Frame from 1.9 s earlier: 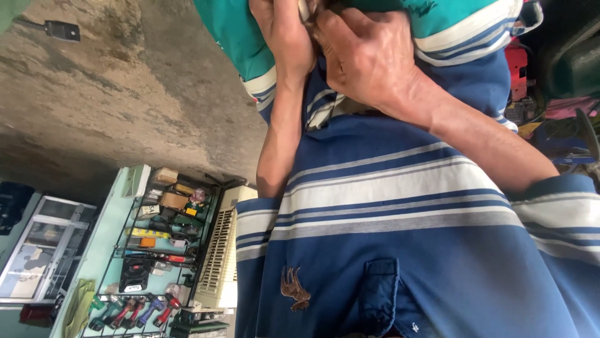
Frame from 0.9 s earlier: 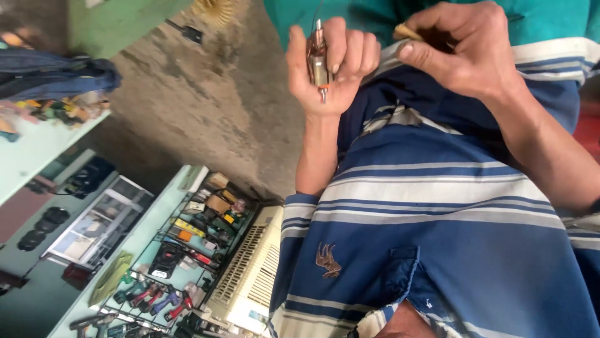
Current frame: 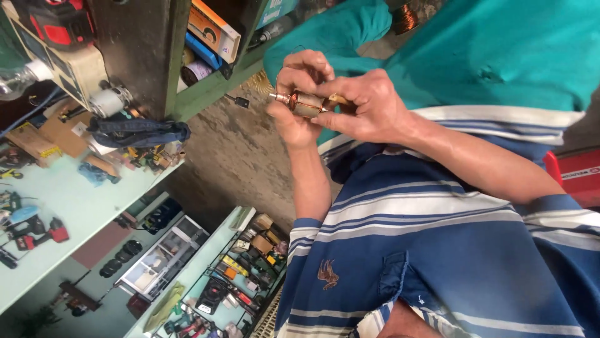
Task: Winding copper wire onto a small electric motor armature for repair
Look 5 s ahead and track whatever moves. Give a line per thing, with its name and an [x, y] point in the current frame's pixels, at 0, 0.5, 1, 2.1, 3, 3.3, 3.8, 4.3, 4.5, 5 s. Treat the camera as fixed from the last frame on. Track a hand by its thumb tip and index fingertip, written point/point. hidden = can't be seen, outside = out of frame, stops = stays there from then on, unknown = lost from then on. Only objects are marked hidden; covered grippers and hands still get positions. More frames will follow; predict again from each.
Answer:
small motor armature: [306, 104] [314, 90] [314, 97] [317, 98] [321, 89] [321, 90] [318, 89] [321, 89] [318, 91] [314, 93]
thin wooden stick: [338, 99] [356, 76] [360, 75] [367, 77] [364, 66] [364, 66] [369, 72] [368, 70] [369, 71] [367, 76]
thin copper wire strand: [298, 61] [306, 49] [301, 65] [304, 67] [302, 65] [302, 67] [304, 67] [300, 61] [301, 58] [308, 52]
left hand: [270, 107]/[314, 95] [315, 106]/[312, 74] [326, 107]/[304, 86] [320, 114]/[304, 93] [326, 103]/[309, 85] [327, 103]/[308, 84] [321, 101]/[306, 76] [323, 100]/[309, 80] [319, 102]/[309, 81] [315, 105]/[310, 84]
right hand: [313, 118]/[313, 93] [330, 100]/[323, 72] [335, 98]/[322, 74] [334, 100]/[327, 82] [337, 84]/[327, 71] [337, 87]/[327, 72] [336, 90]/[331, 76] [336, 90]/[330, 72] [337, 96]/[330, 76] [333, 104]/[328, 81]

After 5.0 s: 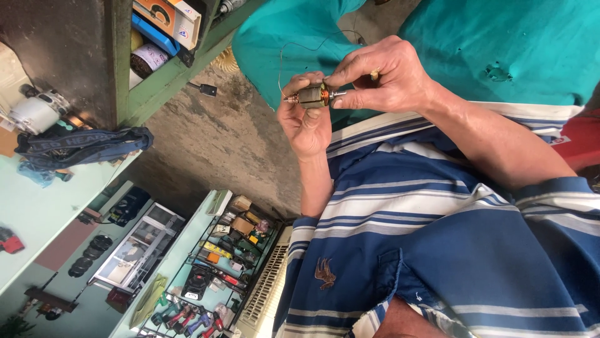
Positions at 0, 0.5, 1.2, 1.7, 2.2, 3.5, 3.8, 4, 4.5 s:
thin copper wire strand: [302, 46] [304, 64] [305, 68] [302, 74] [300, 71] [302, 66] stops
left hand: [313, 109]/[306, 84] [323, 105]/[303, 82] [320, 105]/[299, 87] [317, 108]/[298, 96] [319, 114]/[299, 96] [313, 112]/[298, 91] stops
right hand: [335, 108]/[328, 81] [335, 91]/[328, 72] [334, 91]/[324, 78] [332, 95]/[326, 88] [333, 98]/[321, 85] [330, 99]/[325, 85] stops

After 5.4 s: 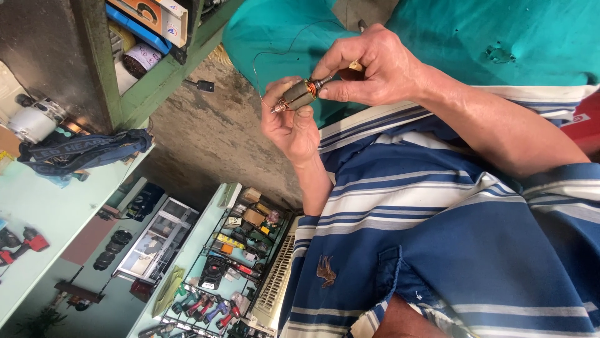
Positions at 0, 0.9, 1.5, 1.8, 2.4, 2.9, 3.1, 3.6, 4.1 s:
small motor armature: [299, 95] [298, 94] [302, 85] [308, 85] [325, 115] [326, 113] [326, 112] [319, 109] [321, 108]
thin wooden stick: [355, 67] [356, 67] [347, 60] [349, 63] [337, 77] [341, 84] [341, 82] [335, 93] [346, 90]
thin copper wire strand: [285, 52] [286, 53] [281, 52] [281, 54] [323, 86] [323, 88] [323, 88] hidden hidden
left hand: [305, 108]/[288, 86] [298, 107]/[291, 83] [308, 95]/[290, 74] [313, 97]/[296, 71] [325, 120]/[332, 104] [320, 112]/[335, 102] [319, 116]/[332, 100] [322, 117]/[315, 88] [318, 117]/[321, 89]
right hand: [320, 95]/[315, 80] [321, 98]/[321, 84] [318, 102]/[306, 57] [320, 97]/[309, 72] [314, 101]/[297, 75] [320, 101]/[329, 85] [319, 99]/[332, 78] [316, 81]/[337, 80] [313, 81]/[340, 78]

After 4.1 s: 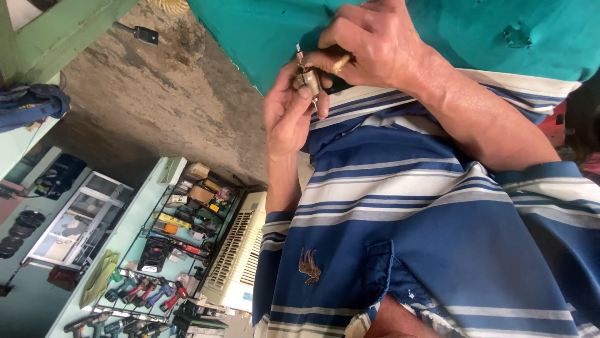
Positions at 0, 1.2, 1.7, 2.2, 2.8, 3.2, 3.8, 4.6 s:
small motor armature: [308, 81] [292, 90] [297, 87] [299, 84] [304, 89] stops
thin wooden stick: [342, 62] [342, 73] [347, 46] [346, 39] [355, 44] [349, 67] [356, 80] [355, 92]
thin copper wire strand: hidden [307, 76] [319, 55] [321, 50] [324, 49] [318, 67] [315, 72] [310, 72]
left hand: [306, 91]/[310, 58] [282, 94]/[293, 73] [285, 89]/[301, 76] [291, 90]/[298, 70] [306, 103]/[297, 77] [310, 106]/[296, 82] [314, 101]/[298, 74] [316, 101]/[296, 81]
right hand: [304, 45]/[336, 46] [309, 74]/[324, 69] [315, 58]/[334, 56] [317, 52]/[340, 52] [317, 54]/[326, 44] [317, 72]/[309, 50] [311, 78]/[322, 65] [307, 79]/[324, 65]

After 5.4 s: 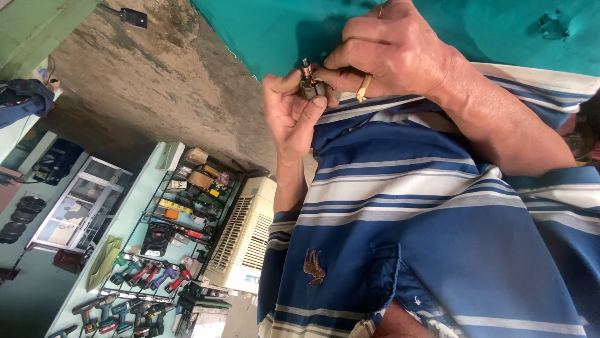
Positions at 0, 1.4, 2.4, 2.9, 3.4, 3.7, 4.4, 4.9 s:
small motor armature: [311, 85] [303, 75] [318, 85] [309, 87] [340, 76] [337, 64] [307, 53] [306, 56]
thin wooden stick: [366, 83] [361, 80] [345, 90] [376, 64] [419, 27] [397, 39] [488, 4] outside
thin copper wire strand: [317, 66] [317, 57] [319, 29] [321, 11] [360, 1] [354, 21] [369, 36] [348, 5]
left hand: [320, 101]/[301, 84] [302, 85]/[301, 66] [319, 91]/[313, 87] [319, 105]/[316, 66] [356, 92]/[331, 51] [353, 87]/[341, 31] [304, 75]/[307, 6] [324, 76]/[303, 16]
right hand: [316, 76]/[331, 63] [314, 57]/[339, 51] [325, 57]/[336, 59] [384, 33]/outside [361, 58]/[348, 48] [361, 61]/[356, 56] [453, 47]/[408, 38] outside

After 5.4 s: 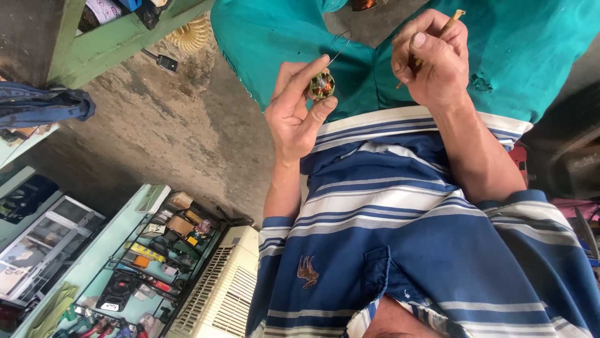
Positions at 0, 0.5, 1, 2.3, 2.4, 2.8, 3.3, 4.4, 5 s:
thin wooden stick: [434, 45] [433, 45] [439, 32] [435, 33] [436, 33] [436, 32] [436, 33] [435, 35] [432, 37]
thin copper wire strand: [341, 49] [337, 44] [348, 46] [366, 90] [366, 90] [368, 93] [367, 95] [365, 92] [367, 88]
left hand: [331, 99]/[323, 61] [333, 101]/[328, 67] [336, 102]/[332, 70] [307, 102]/[315, 64] [308, 102]/[316, 64] [308, 103]/[317, 65] [307, 104]/[317, 68] stops
right hand: [412, 39]/[403, 46] [409, 40]/[398, 43] [398, 49]/[393, 48] [394, 49]/[386, 47] [394, 49]/[386, 48] [394, 51]/[385, 49] stops

